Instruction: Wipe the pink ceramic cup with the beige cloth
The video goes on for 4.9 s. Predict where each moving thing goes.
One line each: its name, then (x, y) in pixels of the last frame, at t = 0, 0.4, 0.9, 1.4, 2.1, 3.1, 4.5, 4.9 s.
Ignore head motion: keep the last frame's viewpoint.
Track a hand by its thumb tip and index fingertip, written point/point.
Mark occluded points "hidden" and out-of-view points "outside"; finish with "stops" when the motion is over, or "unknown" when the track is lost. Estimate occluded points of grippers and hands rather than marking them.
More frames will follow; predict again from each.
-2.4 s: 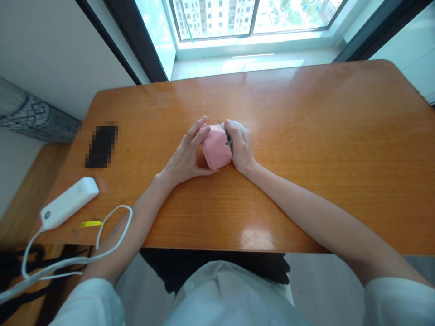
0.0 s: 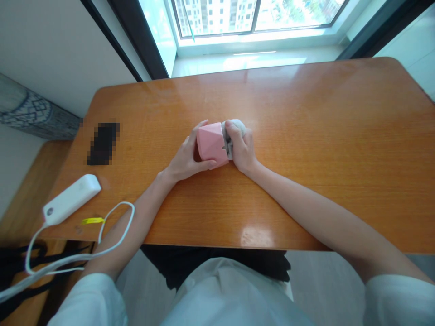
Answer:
left hand: (217, 169)/(207, 121) (221, 175)/(204, 117) (222, 177)/(204, 118) (220, 177)/(204, 118) (220, 181)/(209, 122) (221, 169)/(206, 118) (221, 176)/(205, 118) (219, 169)/(206, 119)

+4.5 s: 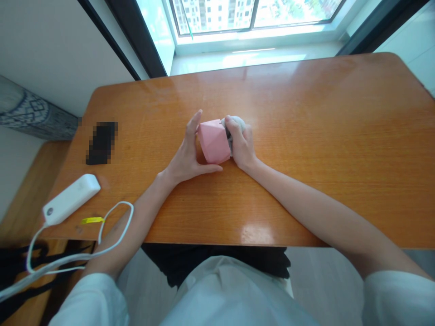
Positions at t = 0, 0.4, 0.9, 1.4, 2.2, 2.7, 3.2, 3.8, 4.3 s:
left hand: (220, 174)/(203, 116) (217, 168)/(204, 117) (217, 167)/(203, 117) (219, 171)/(206, 120) stops

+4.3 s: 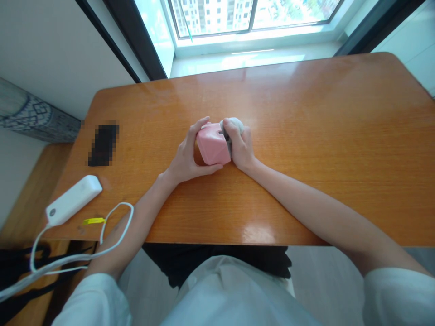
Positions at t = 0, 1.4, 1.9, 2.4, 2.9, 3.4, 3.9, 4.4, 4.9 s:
left hand: (220, 173)/(207, 121) (224, 176)/(216, 130) (224, 175)/(215, 128) (215, 164)/(208, 125) (214, 166)/(206, 123) (220, 179)/(217, 135) (221, 176)/(218, 135) (223, 174)/(219, 130) (224, 172)/(215, 127)

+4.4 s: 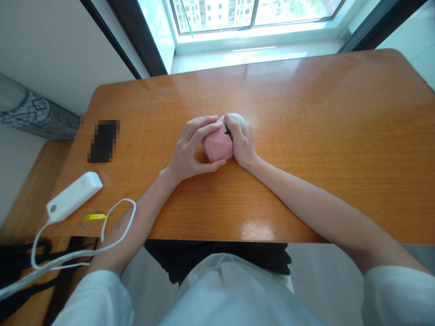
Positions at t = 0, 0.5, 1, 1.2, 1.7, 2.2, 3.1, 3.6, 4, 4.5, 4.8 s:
pink faceted ceramic cup: (217, 144) (217, 143) (212, 142) (213, 142) (212, 134) (202, 129) (204, 131) (192, 143) (197, 136) stops
beige cloth: (237, 120) (237, 121) (235, 121) (235, 121) (235, 124) (232, 128) (295, 93) (201, 125) (207, 124) (214, 118) (203, 128)
left hand: (225, 171)/(220, 126) (226, 169)/(217, 124) (217, 161)/(209, 122) (218, 164)/(207, 119) (215, 156)/(213, 127) (206, 145)/(200, 120) (209, 147)/(197, 116) (205, 143)/(195, 119) (207, 152)/(200, 116) (209, 145)/(201, 115) (205, 148)/(201, 120)
right hand: (227, 113)/(226, 135) (225, 113)/(227, 135) (224, 115)/(228, 137) (223, 116)/(227, 137) (232, 110)/(231, 135) (253, 108)/(242, 134) (327, 87)/(302, 68) (204, 146)/(189, 119) (209, 139)/(204, 105) (216, 130)/(210, 99) (207, 143)/(196, 113)

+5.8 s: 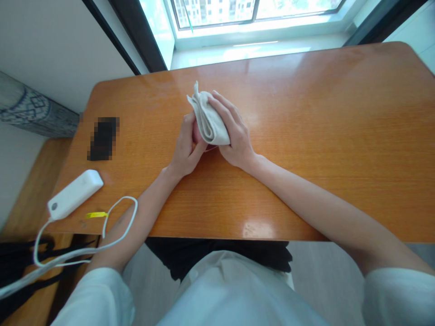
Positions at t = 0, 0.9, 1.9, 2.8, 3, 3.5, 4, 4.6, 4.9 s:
pink faceted ceramic cup: (198, 133) (198, 132) (202, 130) (204, 131) (204, 130) (206, 126) (199, 129) (197, 130) (194, 130)
beige cloth: (210, 119) (211, 118) (215, 116) (222, 114) (215, 118) (220, 110) (212, 116) stops
left hand: (208, 142)/(203, 114) (207, 141)/(202, 112) (207, 140)/(203, 111) (216, 151)/(207, 115) (216, 151)/(205, 116) (216, 145)/(200, 109) (212, 146)/(200, 111) stops
right hand: (215, 134)/(208, 100) (213, 131)/(206, 100) (214, 130)/(209, 97) (213, 131)/(207, 108) (212, 133)/(198, 118) (220, 124)/(215, 98) (216, 134)/(207, 103) (217, 133)/(205, 106) (214, 137)/(201, 111)

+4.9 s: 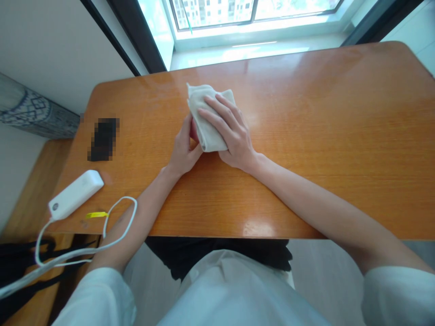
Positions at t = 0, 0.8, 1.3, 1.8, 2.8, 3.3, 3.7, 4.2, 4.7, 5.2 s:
pink faceted ceramic cup: (194, 130) (193, 132) (194, 131) (200, 128) (201, 125) (196, 127) (200, 126) (195, 127) (195, 128) (199, 126)
right hand: (213, 137)/(200, 111) (214, 138)/(198, 114) (213, 137)/(199, 113) (215, 129)/(208, 102) (217, 128)/(211, 97) (213, 135)/(201, 106) (216, 128)/(209, 98) (211, 136)/(199, 110) (212, 137)/(199, 110) (215, 130)/(207, 101)

